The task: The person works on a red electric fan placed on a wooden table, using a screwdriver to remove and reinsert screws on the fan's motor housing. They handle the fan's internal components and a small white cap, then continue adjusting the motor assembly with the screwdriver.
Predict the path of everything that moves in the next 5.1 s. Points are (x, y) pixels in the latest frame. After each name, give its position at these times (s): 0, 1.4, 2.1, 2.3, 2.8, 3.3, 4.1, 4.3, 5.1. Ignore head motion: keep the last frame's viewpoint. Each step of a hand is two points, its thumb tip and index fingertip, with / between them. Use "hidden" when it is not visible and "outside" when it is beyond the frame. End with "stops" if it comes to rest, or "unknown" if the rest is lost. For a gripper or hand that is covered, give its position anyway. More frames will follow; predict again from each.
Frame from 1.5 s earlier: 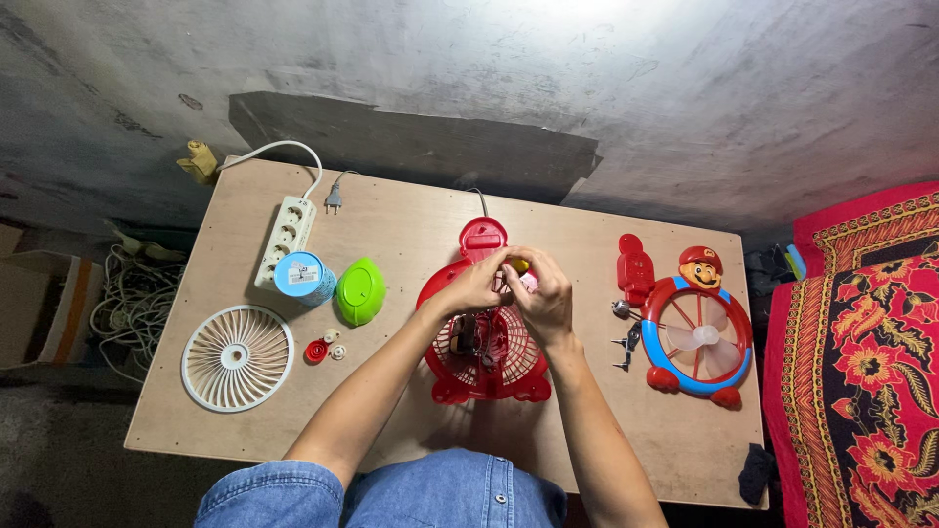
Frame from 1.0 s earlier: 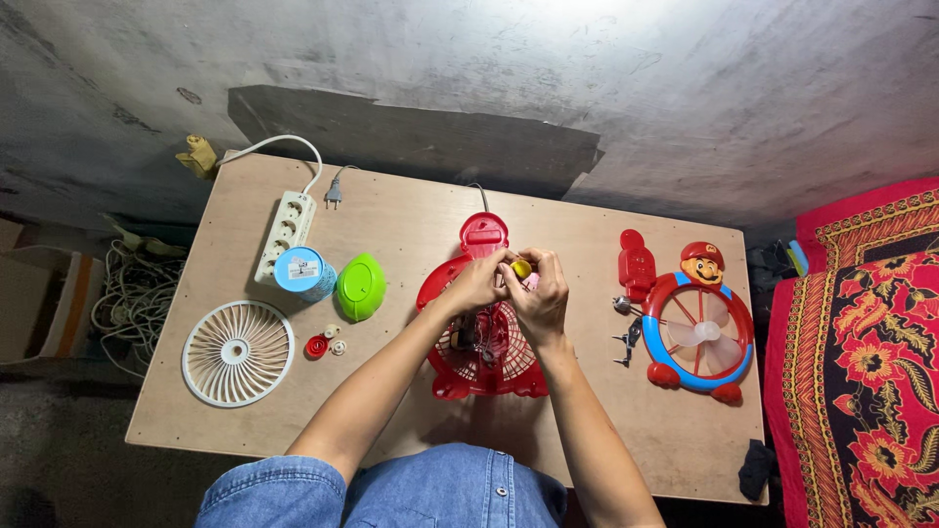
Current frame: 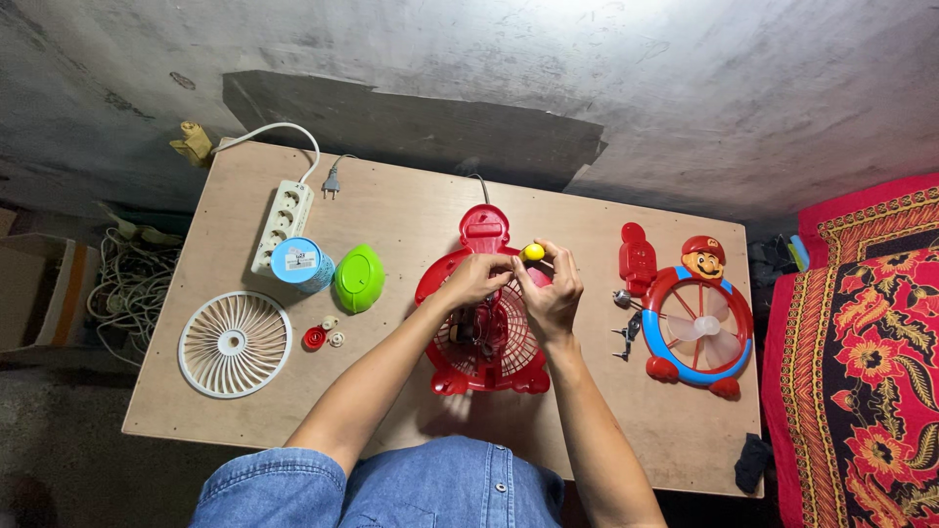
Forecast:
red fan housing with grille: (486, 320) (486, 320) (486, 320) (480, 309) (470, 305) (483, 311) (493, 301) (490, 304) (471, 297)
yellow and black screwdriver: (531, 255) (617, 265) (598, 274) (591, 278) (588, 282) (609, 279) (576, 315) (577, 314) (573, 308)
small black wired fan switch: hidden hidden hidden (471, 293) (457, 287) hidden hidden hidden (463, 205)
left hand: (510, 274)/(518, 263) (491, 281)/(487, 279) (461, 281)/(457, 278) (465, 282)/(459, 286) (446, 277)/(444, 281) (468, 283)/(456, 278) (500, 284)/(488, 267) (479, 278)/(465, 260) (419, 273)/(411, 263)
right hand: (516, 258)/(538, 241) (609, 250)/(635, 223) (593, 257)/(617, 230) (588, 259)/(612, 232) (587, 261)/(610, 233) (605, 256)/(635, 234) (560, 287)/(575, 268) (563, 276)/(580, 263) (540, 282)/(540, 273)

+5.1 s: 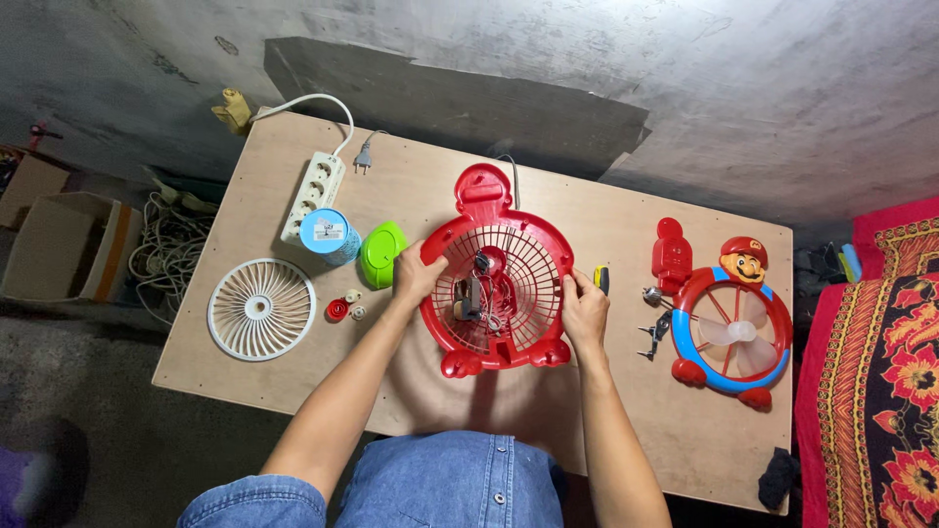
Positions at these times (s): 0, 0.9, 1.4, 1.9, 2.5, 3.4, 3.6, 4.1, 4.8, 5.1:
red fan housing with grille: (496, 286) (512, 185) (518, 202) (519, 205) (521, 190) stops
small white round cap: hidden (505, 283) (527, 293) (521, 289) (387, 311) (385, 319) stops
left hand: (443, 257)/(436, 246) (454, 198)/(440, 199) (471, 220)/(445, 218) (473, 231)/(440, 226) (355, 311)/(329, 291) (396, 314)/(383, 287) (418, 312)/(409, 288) (569, 311)/(567, 287) (556, 299)/(552, 297) (466, 280)/(463, 272)
right hand: (568, 276)/(569, 267) (498, 289)/(514, 280) (519, 297)/(532, 286) (512, 297)/(528, 271) (386, 327)/(384, 296) (433, 296)/(437, 295) (455, 298)/(458, 295) (609, 328)/(615, 323) (603, 310)/(607, 302) (499, 287)/(502, 281)

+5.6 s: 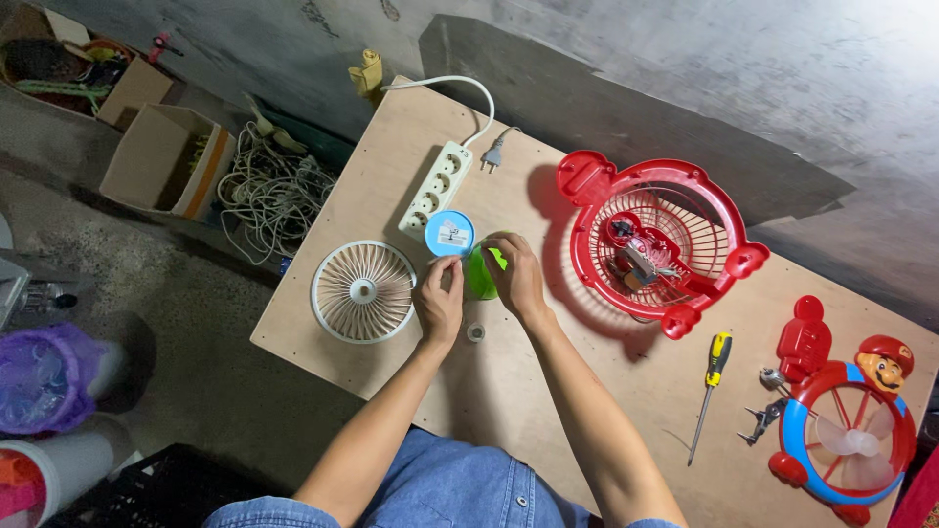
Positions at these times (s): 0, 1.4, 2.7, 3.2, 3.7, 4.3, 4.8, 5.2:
red fan housing with grille: (657, 241) (657, 241) (637, 246) (663, 263) (635, 356) (607, 365) stops
small black wired fan switch: (621, 229) (621, 229) (621, 229) (621, 229) (621, 229) (621, 229) (604, 337) (606, 337)
left hand: (457, 264)/(454, 258) (499, 270)/(496, 260) (589, 277)/(547, 254) (586, 260)/(573, 229) (594, 307)/(587, 276) (559, 321)/(550, 288) (555, 330)/(549, 288) (564, 325)/(553, 287)
right hand: (486, 254)/(488, 245) (518, 266)/(521, 252) (722, 248)/(753, 216) (740, 302)/(763, 289) (691, 406)/(689, 400) (675, 418)/(711, 408) (604, 344)/(616, 340) (607, 346)/(616, 338)

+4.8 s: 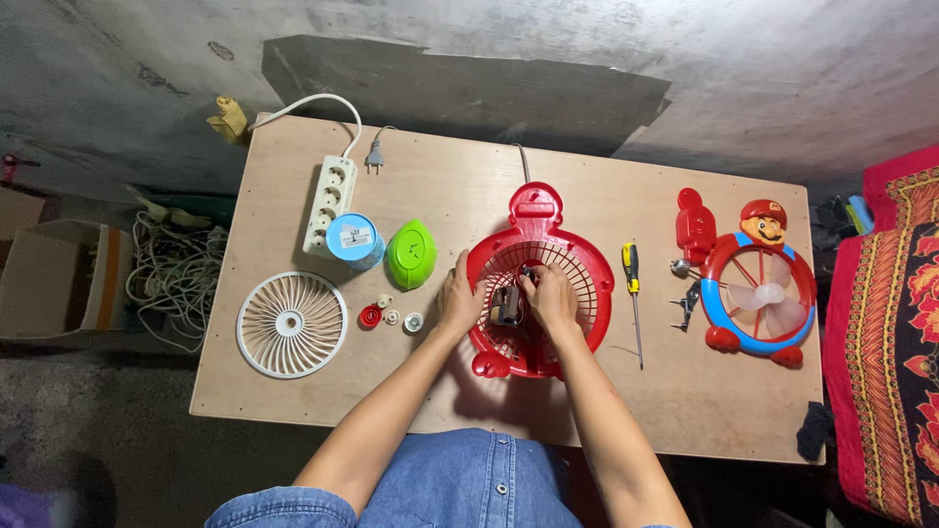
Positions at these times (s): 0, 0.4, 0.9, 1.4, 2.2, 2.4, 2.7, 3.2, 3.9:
left hand: (480, 284)/(461, 249) (481, 274)/(457, 243) (524, 275)/(519, 268) (526, 272)/(529, 267) (530, 270)/(530, 266) (531, 280)/(535, 264) (527, 292)/(520, 273) (532, 288)/(524, 276) (536, 281)/(526, 263)
right hand: (524, 278)/(534, 271) (529, 280)/(535, 270) (540, 281)/(543, 275) (548, 282)/(542, 276) (552, 271)/(551, 268) (551, 270)/(551, 268) (546, 264)/(547, 263) (541, 266)/(543, 265) (556, 279)/(553, 258)

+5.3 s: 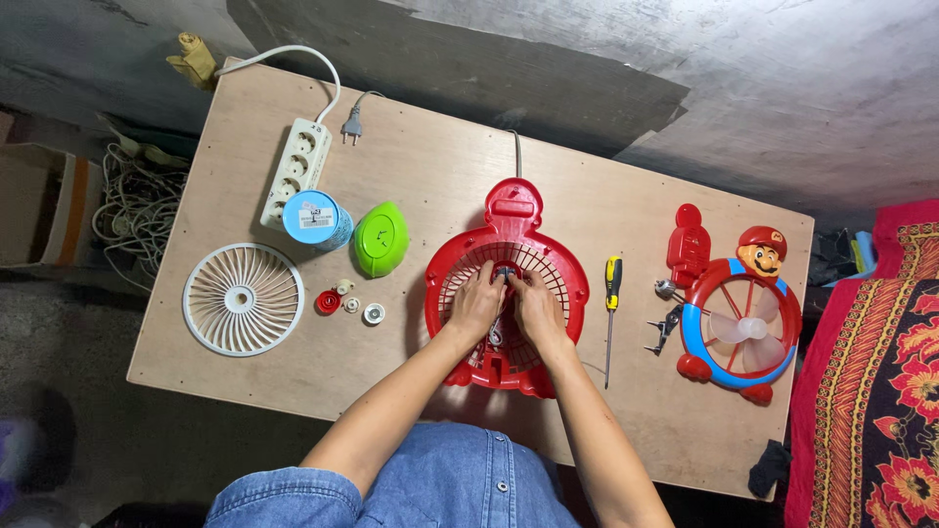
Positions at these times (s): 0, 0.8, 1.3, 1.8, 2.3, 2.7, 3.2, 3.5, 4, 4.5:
yellow and black screwdriver: (612, 307) (613, 301) (623, 290) (617, 242) (555, 252) (552, 250) (534, 253) (532, 254) hidden hidden
right hand: (520, 296)/(511, 274) (621, 276)/(639, 260) (618, 277)/(633, 262) (614, 244)/(634, 228) (551, 253)/(567, 243) (546, 250)/(560, 242) (529, 261)/(533, 221) (531, 258)/(555, 249) (540, 252)/(532, 234) (524, 252)/(521, 237)

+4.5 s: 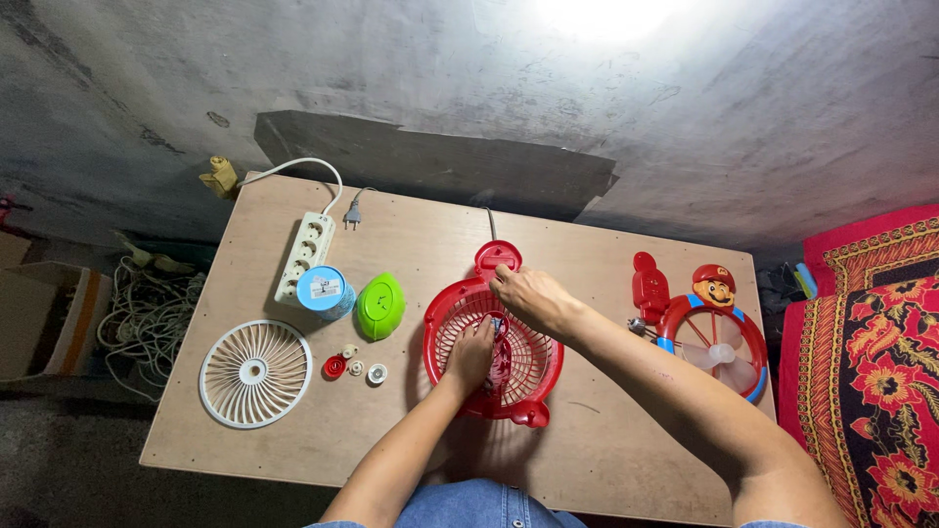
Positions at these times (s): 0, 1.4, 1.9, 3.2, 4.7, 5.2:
right hand: (508, 295)/(504, 283) (520, 297)/(522, 277) (514, 301)/(516, 283) (527, 305)/(506, 290) (520, 299)/(522, 298) (515, 300)/(519, 305)

